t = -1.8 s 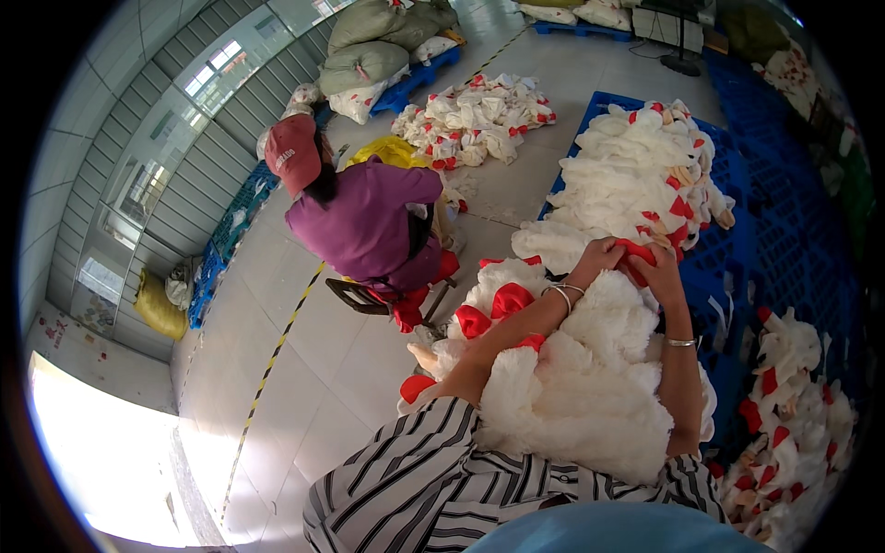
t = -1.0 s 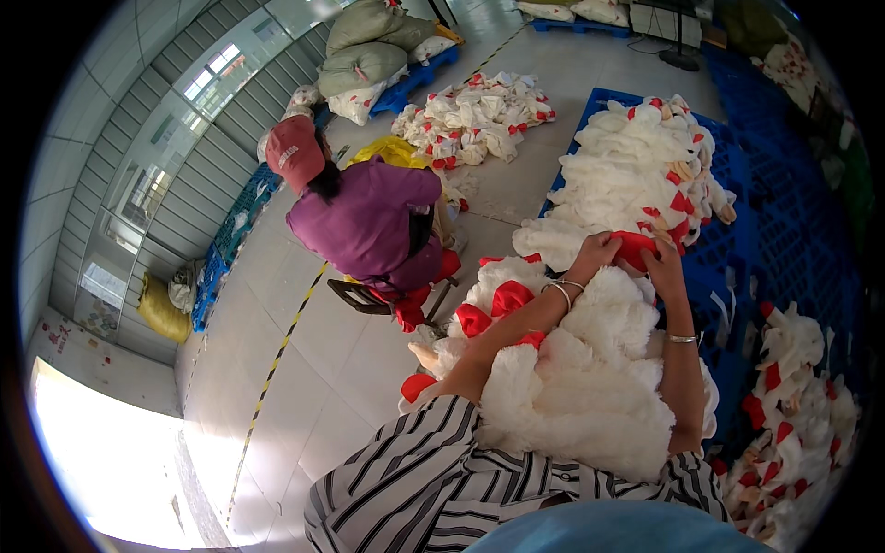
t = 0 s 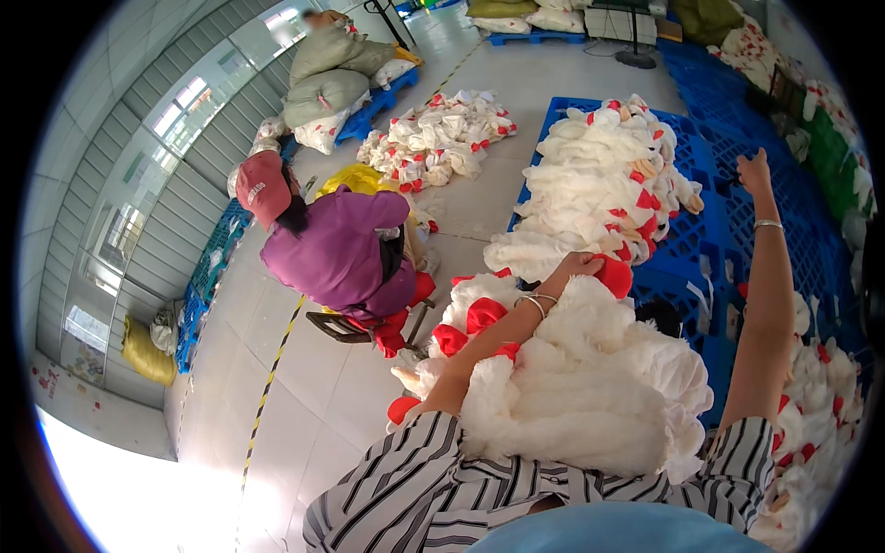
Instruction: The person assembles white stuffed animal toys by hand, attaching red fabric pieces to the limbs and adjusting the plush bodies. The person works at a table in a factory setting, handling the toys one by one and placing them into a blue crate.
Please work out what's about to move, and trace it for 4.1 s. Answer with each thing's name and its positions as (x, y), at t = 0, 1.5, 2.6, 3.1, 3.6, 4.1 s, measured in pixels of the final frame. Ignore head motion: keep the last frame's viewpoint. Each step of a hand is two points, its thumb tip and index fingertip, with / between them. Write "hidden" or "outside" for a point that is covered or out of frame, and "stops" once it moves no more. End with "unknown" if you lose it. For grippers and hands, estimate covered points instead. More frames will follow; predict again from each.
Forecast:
left hand: (605, 261)/(605, 270) (603, 262)/(598, 272) (588, 245)/(589, 254) stops
right hand: (743, 151)/(759, 149) (742, 158)/(758, 143) (589, 239)/(590, 237) (601, 247)/(598, 243) stops

